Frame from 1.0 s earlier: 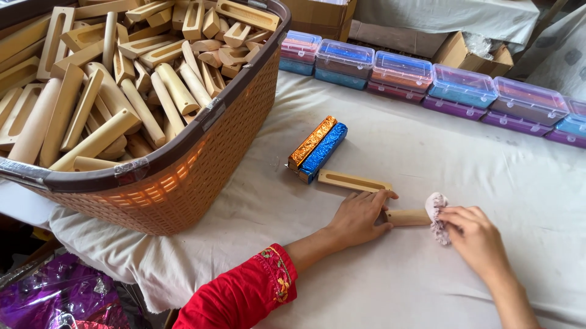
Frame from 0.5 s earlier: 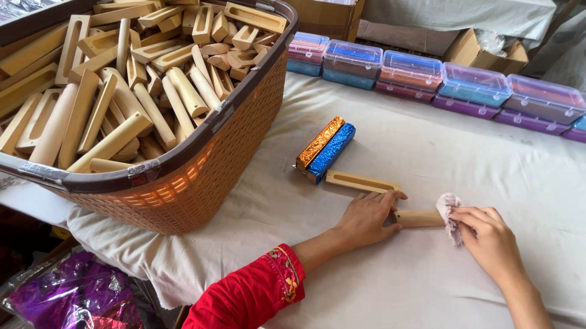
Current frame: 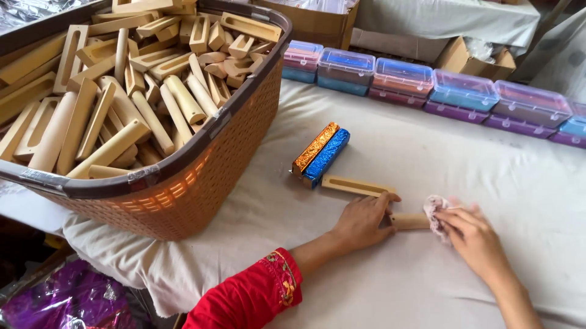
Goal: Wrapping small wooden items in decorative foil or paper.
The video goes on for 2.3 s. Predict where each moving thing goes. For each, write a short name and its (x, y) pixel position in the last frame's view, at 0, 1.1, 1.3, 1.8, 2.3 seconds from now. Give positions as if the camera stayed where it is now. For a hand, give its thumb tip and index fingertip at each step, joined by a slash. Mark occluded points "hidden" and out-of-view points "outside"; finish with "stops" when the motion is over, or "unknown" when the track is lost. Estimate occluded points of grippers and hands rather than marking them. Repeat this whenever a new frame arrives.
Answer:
pale pink cloth: (437, 218) (441, 216) (405, 231) (417, 230) (493, 230)
slotted wooden piece: (419, 221) (426, 219) (436, 215) (434, 215) (479, 220)
slotted wooden piece: (358, 186) (358, 186) (358, 186) (358, 186) (379, 200)
left hand: (394, 230)/(395, 201) (400, 226)/(395, 208) (400, 232)/(400, 208) (378, 213)/(386, 198) (368, 201)/(381, 196)
right hand: (445, 225)/(439, 214) (453, 228)/(442, 215) (416, 234)/(407, 225) (417, 236)/(417, 227) (483, 236)/(494, 228)

